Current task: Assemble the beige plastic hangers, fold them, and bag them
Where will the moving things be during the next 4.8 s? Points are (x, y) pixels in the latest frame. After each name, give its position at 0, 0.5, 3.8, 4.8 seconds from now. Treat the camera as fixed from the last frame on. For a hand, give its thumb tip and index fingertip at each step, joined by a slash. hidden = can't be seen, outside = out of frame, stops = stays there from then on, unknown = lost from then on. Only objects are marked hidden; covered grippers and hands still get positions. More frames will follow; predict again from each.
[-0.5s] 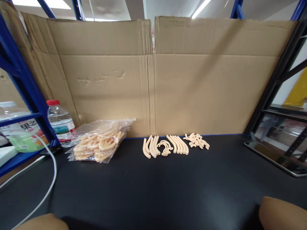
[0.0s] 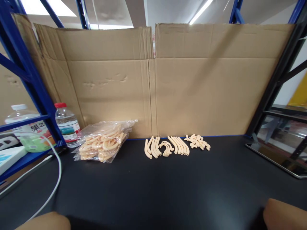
beige plastic hanger arm: (146, 149) (146, 149) (148, 149) (141, 142)

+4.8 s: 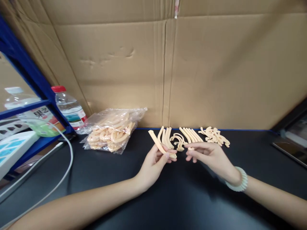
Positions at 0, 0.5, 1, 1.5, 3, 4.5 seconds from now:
beige plastic hanger arm: (160, 146) (162, 154) (161, 158) (164, 165) (164, 153) (161, 150)
beige plastic hanger hook: (191, 149) (190, 148) (191, 153) (189, 151) (181, 151) (178, 144)
left hand: (171, 153)/(169, 152) (180, 163)/(172, 161) (178, 163)/(174, 163) (177, 165)/(176, 168) (182, 165)/(177, 164) (179, 160)/(175, 159)
right hand: (188, 152)/(184, 147) (188, 157)/(188, 149) (183, 163)/(184, 160) (182, 163)/(182, 163) (182, 162)/(177, 161) (202, 139)/(197, 138)

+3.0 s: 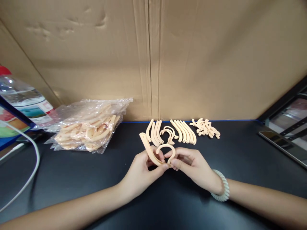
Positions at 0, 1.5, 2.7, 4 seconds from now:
beige plastic hanger hook: (169, 148) (167, 141) (165, 144) (165, 157)
beige plastic hanger arm: hidden (180, 122) (182, 143) (181, 149)
left hand: (170, 165)/(165, 163) (167, 159)/(163, 158) (169, 164)/(164, 161) (171, 168)/(156, 168)
right hand: (170, 162)/(165, 160) (194, 134)/(188, 133) (172, 160)/(173, 154) (170, 167)/(170, 164)

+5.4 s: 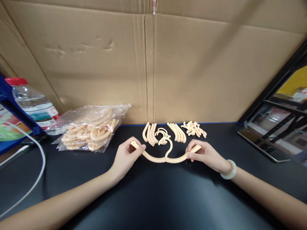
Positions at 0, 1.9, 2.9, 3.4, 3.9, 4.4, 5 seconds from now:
beige plastic hanger arm: (148, 156) (154, 172) (159, 164) stops
beige plastic hanger hook: (169, 142) (170, 149) (168, 145) stops
beige plastic hanger arm: (184, 157) (188, 168) (185, 166) stops
beige plastic hanger arm: (144, 132) (144, 132) (144, 132) (144, 132) (146, 131) (145, 130) (150, 144)
left hand: (147, 146)/(141, 151) (148, 172)/(149, 173) (147, 167)/(146, 168) (147, 142)/(145, 139) (145, 136)/(144, 130) (146, 132)/(144, 128) (155, 150)/(153, 146)

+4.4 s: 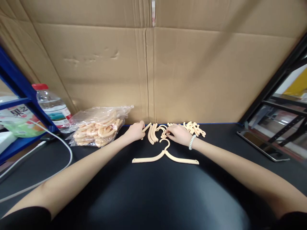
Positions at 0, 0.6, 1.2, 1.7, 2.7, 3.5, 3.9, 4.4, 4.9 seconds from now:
beige plastic hanger arm: (146, 128) (150, 140) (146, 152) (144, 151) (145, 160) (148, 166) (150, 168) (149, 169) (145, 158)
beige plastic hanger hook: hidden (170, 131) (168, 135) (178, 130) (173, 148) (173, 150) (172, 150) (172, 152) (169, 148)
left hand: (147, 130)/(146, 127) (154, 145)/(153, 142) (155, 154)/(150, 153) (154, 153)/(149, 153) (160, 166)/(153, 164) (161, 170)/(157, 171) (160, 171)/(157, 172) (161, 173)/(158, 173) (160, 163)/(151, 160)
right hand: (169, 135)/(168, 136) (177, 133)/(173, 133) (172, 137)/(170, 138) (179, 127)/(177, 127) (168, 161)/(170, 162) (166, 168)/(166, 168) (165, 169)/(168, 169) (163, 170)/(167, 170) (165, 163)/(162, 166)

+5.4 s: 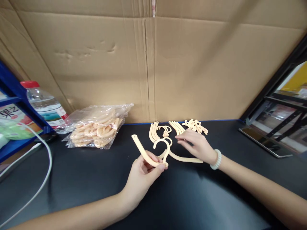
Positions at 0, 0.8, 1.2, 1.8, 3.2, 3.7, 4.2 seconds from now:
beige plastic hanger arm: (146, 157) (145, 157) (146, 157) (146, 164) (146, 159) (153, 163) (162, 172)
beige plastic hanger hook: (165, 142) (162, 144) (163, 145) (161, 163) (160, 150) (172, 145) (179, 149)
beige plastic hanger arm: hidden (186, 127) (184, 122) (176, 148) (173, 147) (189, 160) (188, 163)
left hand: (166, 165)/(158, 163) (167, 166)/(159, 165) (168, 167)/(163, 163) (169, 171)/(170, 171) (168, 168)/(164, 168) (151, 151)/(145, 155) (160, 171)/(155, 174)
right hand: (178, 142)/(174, 140) (189, 126)/(184, 128) (189, 132)/(192, 122) (172, 165)/(168, 157) (169, 169)/(169, 165) (194, 161)/(195, 157) (191, 164)/(194, 163)

